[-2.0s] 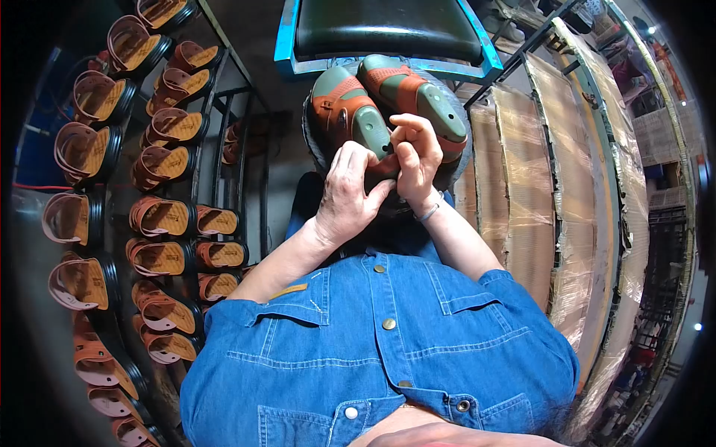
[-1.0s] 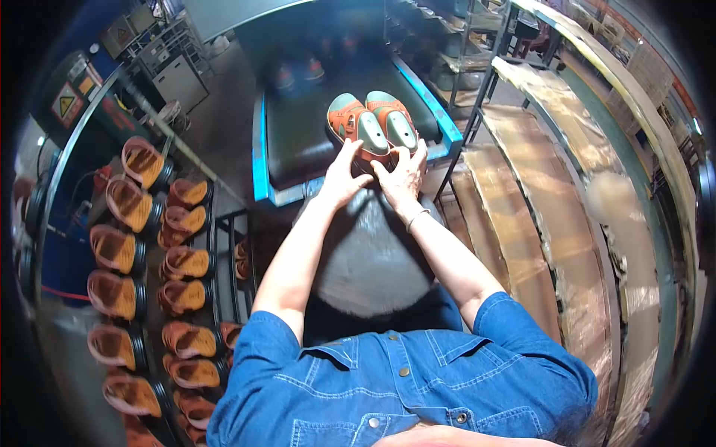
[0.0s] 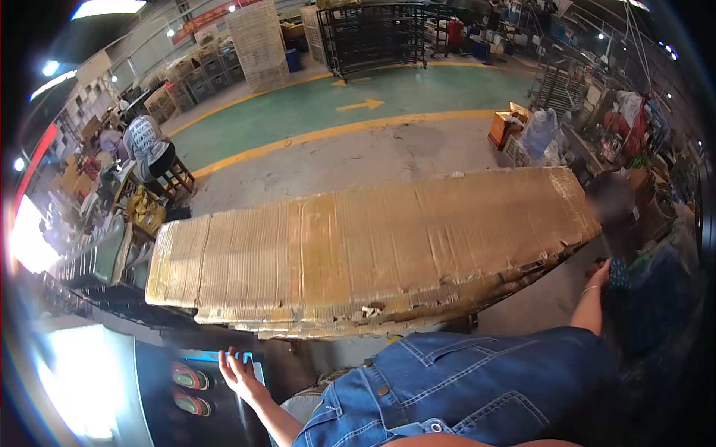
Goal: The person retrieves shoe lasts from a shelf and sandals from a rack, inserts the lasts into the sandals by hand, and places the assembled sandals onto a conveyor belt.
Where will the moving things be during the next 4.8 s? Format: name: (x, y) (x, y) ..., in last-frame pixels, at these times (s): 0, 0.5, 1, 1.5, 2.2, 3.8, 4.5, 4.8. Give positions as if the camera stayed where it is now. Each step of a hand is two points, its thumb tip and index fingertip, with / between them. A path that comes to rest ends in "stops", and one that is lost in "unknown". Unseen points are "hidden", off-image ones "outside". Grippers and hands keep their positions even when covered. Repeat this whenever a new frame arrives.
empty cardboard-lined rack: (375, 251) (375, 254) (368, 233) (380, 181) (323, 143) (256, 121) stops
rack of green shoe lasts: (101, 274) (101, 274) (101, 274) (101, 274) (101, 274) (101, 274) (101, 274) (174, 262)
left hand: (230, 358)/(224, 350) (202, 295)/(205, 287) (250, 232)/(233, 250) (283, 128)/(269, 130) (231, 104)/(223, 107) (312, 280)/(315, 284) (417, 348)/(419, 352) (447, 356)/(448, 357)
right hand: (608, 257)/(599, 261) (597, 219)/(591, 217) unknown

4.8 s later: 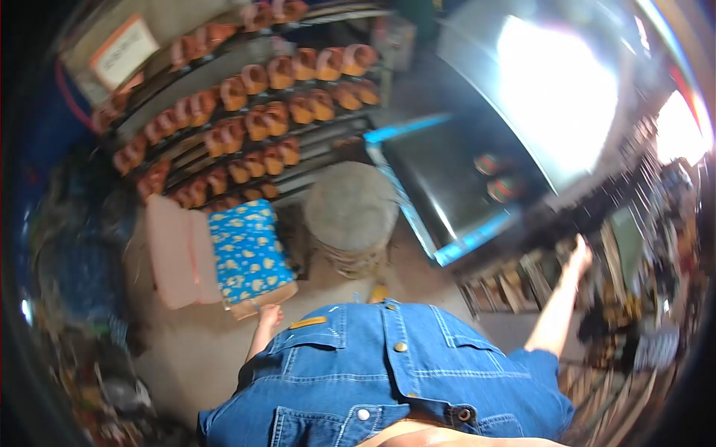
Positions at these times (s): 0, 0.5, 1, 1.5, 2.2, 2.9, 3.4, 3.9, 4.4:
rack of green shoe lasts: (571, 268) (576, 275) (575, 281) (544, 277) (440, 267) (421, 285) stops
brown strap sandal: (257, 16) (257, 16) (268, 16) (358, 73) (352, 166) (350, 174) (357, 182) stops
brown strap sandal: (289, 10) (289, 10) (296, 10) (365, 92) (355, 193) (368, 197) (368, 197) (378, 193) (375, 177)
green shoe last: hidden hidden hidden hidden hidden (433, 384) (371, 319) (350, 208) (372, 193)
left hand: (278, 304)/(278, 303) (259, 81)/(247, 75) (290, 6)/(281, 15) (349, 85)/(350, 85) (336, 185)/(340, 179) (325, 195)/(336, 194) (338, 146)/(344, 147) (385, 166)/(395, 167) (383, 162)/(393, 160)
right hand: (578, 235)/(577, 237) (583, 250)/(580, 254) (584, 273)/(581, 279) (569, 292)/(565, 298) (428, 325)/(432, 338) (447, 354)/(432, 416) (347, 342)/(369, 349) (336, 209)/(361, 211) (367, 188)/(393, 196)

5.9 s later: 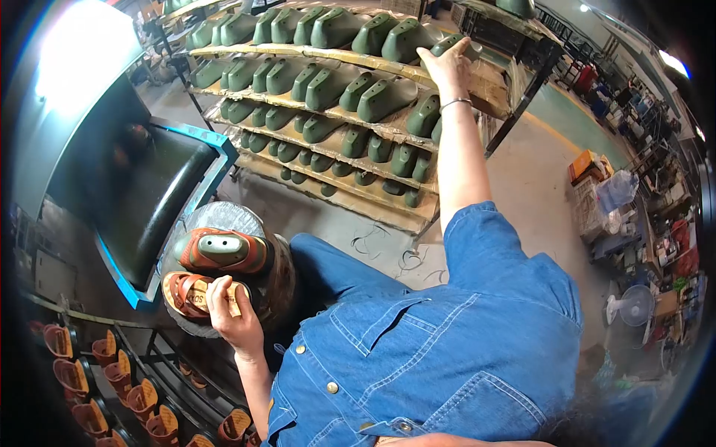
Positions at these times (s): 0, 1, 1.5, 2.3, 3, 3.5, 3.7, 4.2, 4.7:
brown strap sandal: (199, 296) (215, 291) (182, 307) (185, 303) (137, 232) (109, 218) stops
brown strap sandal: (218, 253) (218, 253) (218, 253) (218, 253) (147, 200) (128, 189) stops
green shoe last: (222, 246) (222, 246) (222, 246) (222, 246) (149, 203) (122, 183) stops
green shoe last: (450, 48) (219, 294) (202, 303) (200, 297) (146, 228) (103, 212) stops
brown strap sandal: (69, 377) (69, 377) (69, 377) (69, 377) (69, 377) (71, 372) (70, 370) (158, 305) (204, 291)
brown strap sandal: (59, 341) (59, 341) (59, 341) (59, 341) (59, 341) (59, 336) (61, 335) (176, 289) (213, 244)
left hand: (237, 290)/(227, 280) (173, 275)/(172, 267) (224, 318)/(196, 315) (240, 316)/(221, 315) (140, 280)/(123, 273) (56, 341)/(61, 363) (58, 350)/(65, 361) (173, 312)/(179, 316) (229, 284)/(214, 272)
right hand: (422, 52)/(470, 45) (223, 309)/(203, 287) (207, 304)/(195, 295) (204, 294)/(204, 293) (157, 247)/(153, 226) (168, 213)/(166, 209) (236, 176)/(235, 174) (419, 125)/(419, 116) (381, 40)/(434, 27)

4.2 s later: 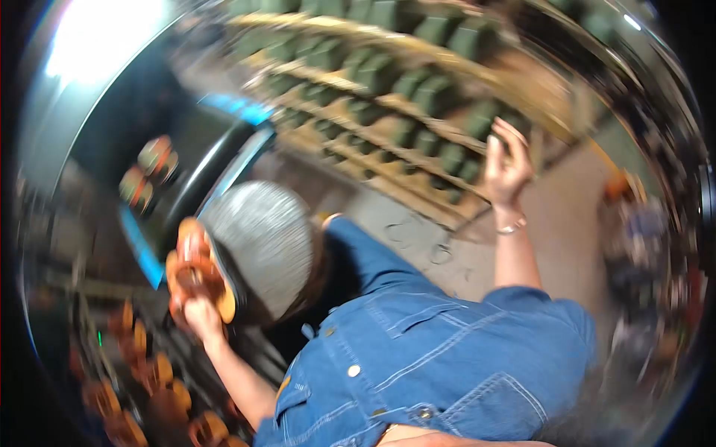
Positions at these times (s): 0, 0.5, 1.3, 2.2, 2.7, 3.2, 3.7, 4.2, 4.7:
brown strap sandal: (185, 285) (239, 284) (257, 266) (257, 266) (228, 283) (222, 300) (247, 271) (231, 291) (224, 296)
brown strap sandal: (205, 268) (254, 236) (259, 216) (224, 235) (243, 230) stops
green shoe last: (470, 37) (485, 34) (328, 223) (252, 230) stops
green shoe last: hidden (450, 24) (450, 24) (450, 24) (450, 24) (460, 22) (321, 257) (245, 303) (242, 295)
left hand: (200, 292)/(206, 295) (269, 280)/(252, 265) (201, 233)/(195, 223) (273, 241)/(245, 231) (280, 272)/(266, 254) (219, 306)/(214, 302) (185, 254)/(181, 248) (199, 286)/(192, 274) (289, 312)/(276, 312)
right hand: (495, 138)/(498, 128) (459, 32)/(513, 27) (368, 210)/(347, 179) (247, 216)/(237, 208) (397, 61)/(407, 52) (482, 24)/(468, 18) (365, 243)/(331, 203) (253, 305)/(231, 274) (261, 288)/(254, 284)

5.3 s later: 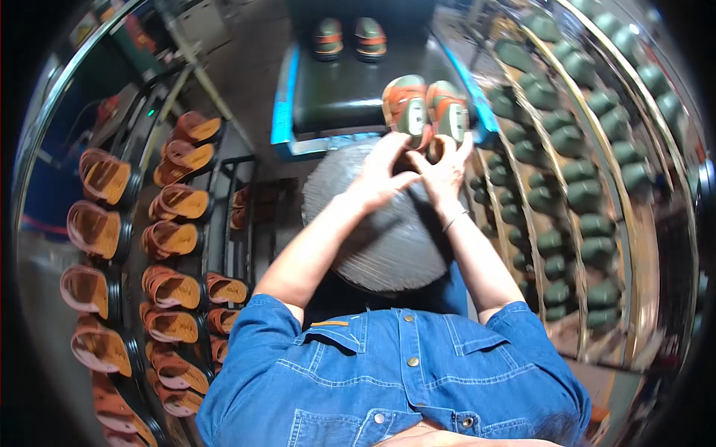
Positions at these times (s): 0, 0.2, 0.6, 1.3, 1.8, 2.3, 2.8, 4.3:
brown strap sandal: (405, 110) (401, 75) (402, 63) stops
brown strap sandal: (447, 112) (432, 69) stops
green shoe last: (454, 116) (437, 69) (440, 58) (440, 58) (440, 58) (440, 58) hidden hidden
green shoe last: (413, 116) (405, 69) (406, 54) (406, 54) (406, 54) (406, 54) hidden hidden
brown strap sandal: (94, 231) (94, 231) (99, 232) (298, 184) (379, 246) (372, 247) stops
brown strap sandal: (106, 177) (106, 177) (107, 176) (337, 183) (411, 210) (411, 210) (399, 190) (398, 188)
green shoe last: hidden hidden hidden (610, 321) (620, 328) (609, 338) (493, 281) (424, 211)
left hand: (416, 177)/(405, 136) (348, 175)/(333, 138) (95, 185)/(88, 213) (317, 200)/(310, 198) (398, 257)/(388, 233) (355, 216)/(364, 202) (361, 155)/(362, 145) (439, 252)/(437, 239)
right hand: (412, 156)/(441, 135) (411, 91)/(430, 84) (446, 128)/(447, 127) (577, 270)/(577, 266) (619, 311)/(627, 314) (604, 349)/(615, 344) (528, 303)/(530, 263) (476, 214)/(445, 218)

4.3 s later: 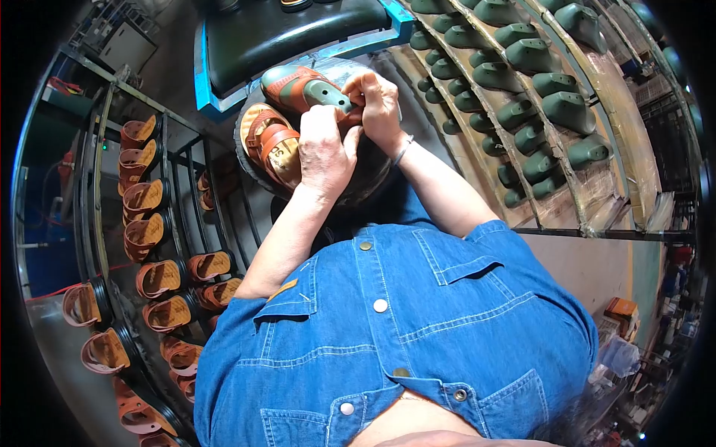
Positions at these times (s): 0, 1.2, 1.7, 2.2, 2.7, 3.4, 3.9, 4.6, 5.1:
brown strap sandal: (272, 145) (272, 145) (291, 150) (248, 152) (258, 156) (263, 121) (230, 33) stops
brown strap sandal: (304, 92) (311, 97) (311, 97) (311, 97) (311, 97) (311, 89) (258, 9) stops
green shoe last: (324, 96) (331, 96) (331, 96) (331, 96) (331, 96) (325, 94) (264, 8) (255, 1) (255, 1)
green shoe last: (588, 151) (563, 156) (319, 173) (288, 173) (280, 155) (288, 130) (244, 29) (226, 19) (226, 19)
brown strap sandal: (105, 352) (105, 352) (105, 352) (105, 352) (105, 352) (105, 352) (105, 352) (93, 338) (225, 131)
brown strap sandal: (82, 304) (82, 304) (82, 304) (82, 304) (82, 304) (82, 304) (82, 304) (84, 300) (263, 132)
left hand: (355, 129)/(342, 115) (214, 118)/(211, 111) (252, 101)/(266, 98) (298, 179)/(272, 153) (317, 197)/(294, 185) (314, 172)/(290, 159) (160, 199)/(148, 194) (80, 314)/(88, 324) (243, 141)/(235, 137)
right hand: (366, 73)/(344, 93) (588, 198)/(574, 169) (335, 192)/(330, 150) (303, 166)/(292, 139) (312, 142)/(305, 140) (325, 159)/(335, 121) (247, 47)/(258, 28) (395, 51)/(392, 48) (583, 147)/(588, 141)

